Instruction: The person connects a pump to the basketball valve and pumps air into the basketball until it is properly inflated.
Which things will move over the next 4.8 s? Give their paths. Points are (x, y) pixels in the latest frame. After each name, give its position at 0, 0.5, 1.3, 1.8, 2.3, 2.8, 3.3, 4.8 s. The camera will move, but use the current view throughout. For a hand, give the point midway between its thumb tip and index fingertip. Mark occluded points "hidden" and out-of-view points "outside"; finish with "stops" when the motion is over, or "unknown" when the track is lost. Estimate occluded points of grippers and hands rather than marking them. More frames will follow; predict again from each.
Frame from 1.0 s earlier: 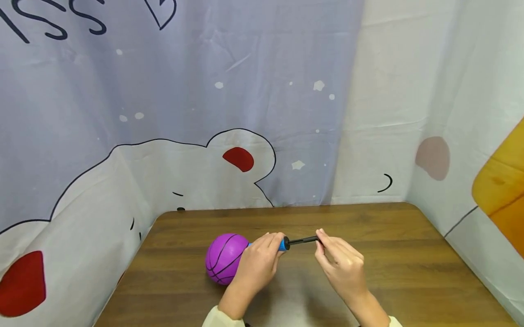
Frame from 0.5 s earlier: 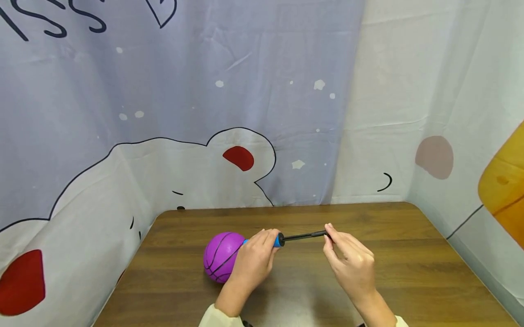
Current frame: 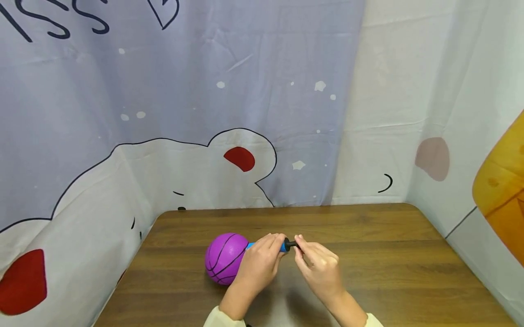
right hand: (294, 240) (325, 232) (297, 241) (327, 234) (302, 240) (312, 239) (326, 234) (307, 239)

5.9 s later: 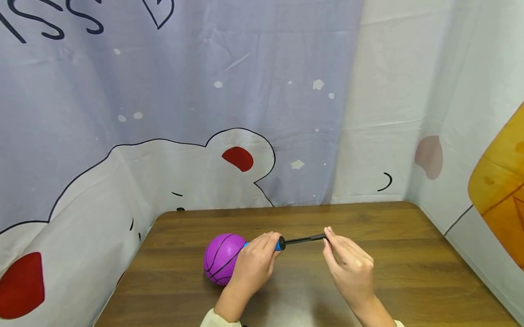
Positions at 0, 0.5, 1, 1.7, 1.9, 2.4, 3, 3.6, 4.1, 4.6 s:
blue hand pump with black handle: (275, 243) (273, 248) (275, 250) (274, 249) (275, 249) (278, 247) (282, 248) (287, 247) (326, 232) hidden
small purple basketball: (226, 259) (226, 259) (226, 259) (226, 259) (230, 260) (233, 260) (234, 259) (237, 259) (233, 257) hidden
left hand: (278, 242) (280, 245) (282, 248) (258, 246) (249, 248) (247, 251) (251, 249) (252, 251) (246, 247) unknown
right hand: (322, 235) (291, 243) (292, 245) (292, 244) (294, 244) (295, 242) (283, 245) (278, 246) (318, 229) unknown

